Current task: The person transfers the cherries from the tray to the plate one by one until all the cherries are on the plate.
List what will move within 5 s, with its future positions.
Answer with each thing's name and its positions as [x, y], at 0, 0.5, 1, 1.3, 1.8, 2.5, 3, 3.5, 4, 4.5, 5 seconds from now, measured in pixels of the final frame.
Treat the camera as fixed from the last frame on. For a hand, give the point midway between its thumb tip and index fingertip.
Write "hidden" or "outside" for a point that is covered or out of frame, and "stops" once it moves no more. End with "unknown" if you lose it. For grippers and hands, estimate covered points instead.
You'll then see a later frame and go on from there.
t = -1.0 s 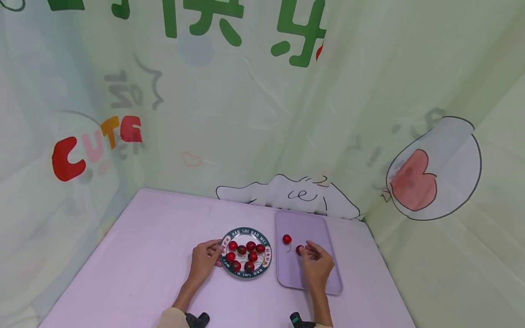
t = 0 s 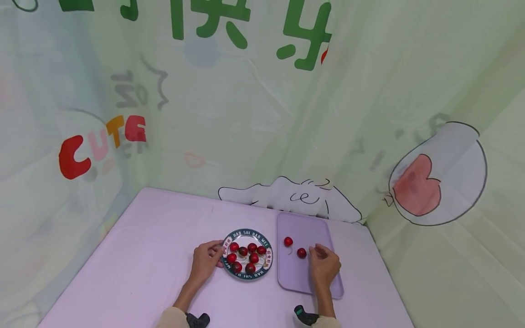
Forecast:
dark red cherry: [302, 253] [302, 253] [301, 252] [300, 252] [301, 250] [301, 248] [301, 246] [297, 241] [290, 241] [280, 240] [271, 241]
right hand: [326, 244] [325, 247] [325, 249] [325, 251] [325, 251] [325, 251] [324, 249] [319, 244] [312, 244] [299, 242] [291, 243]

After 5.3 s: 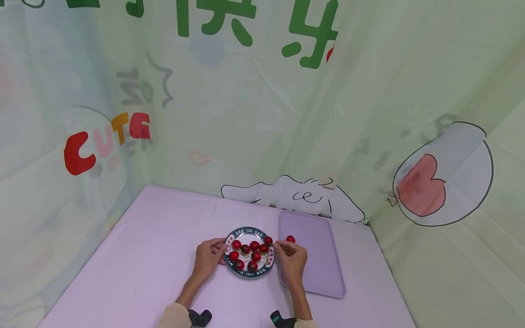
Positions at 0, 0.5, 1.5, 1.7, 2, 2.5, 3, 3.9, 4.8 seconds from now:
dark red cherry: [268, 241] [260, 239] [247, 240] stops
right hand: [288, 242] [282, 241] [265, 240] [263, 241] [262, 242] [262, 244] [263, 246] [275, 242] [291, 241]

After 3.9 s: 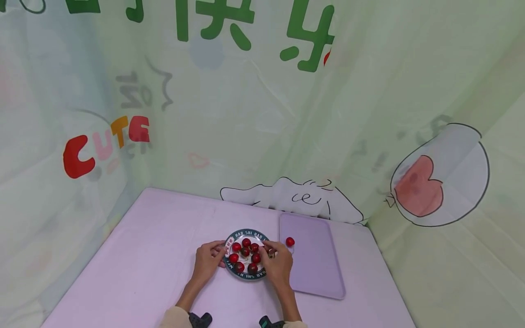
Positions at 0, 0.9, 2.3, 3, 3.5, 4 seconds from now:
right hand: [275, 243] [291, 242] [305, 247] stops

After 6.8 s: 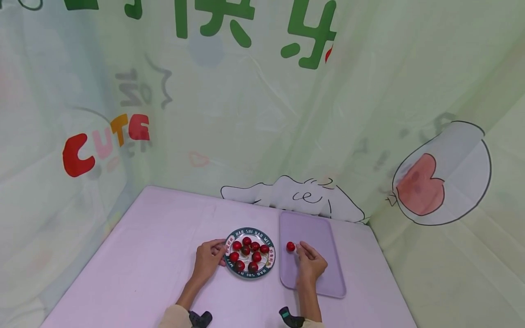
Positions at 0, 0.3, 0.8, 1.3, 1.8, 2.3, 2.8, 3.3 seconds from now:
bright red cherry: [290, 246] [289, 245] [286, 243] [280, 242] [275, 241] [269, 241] [264, 240] [261, 240]
right hand: [311, 242] [310, 241] [307, 239] [302, 238] [296, 236] [290, 235] [284, 237] [279, 241]

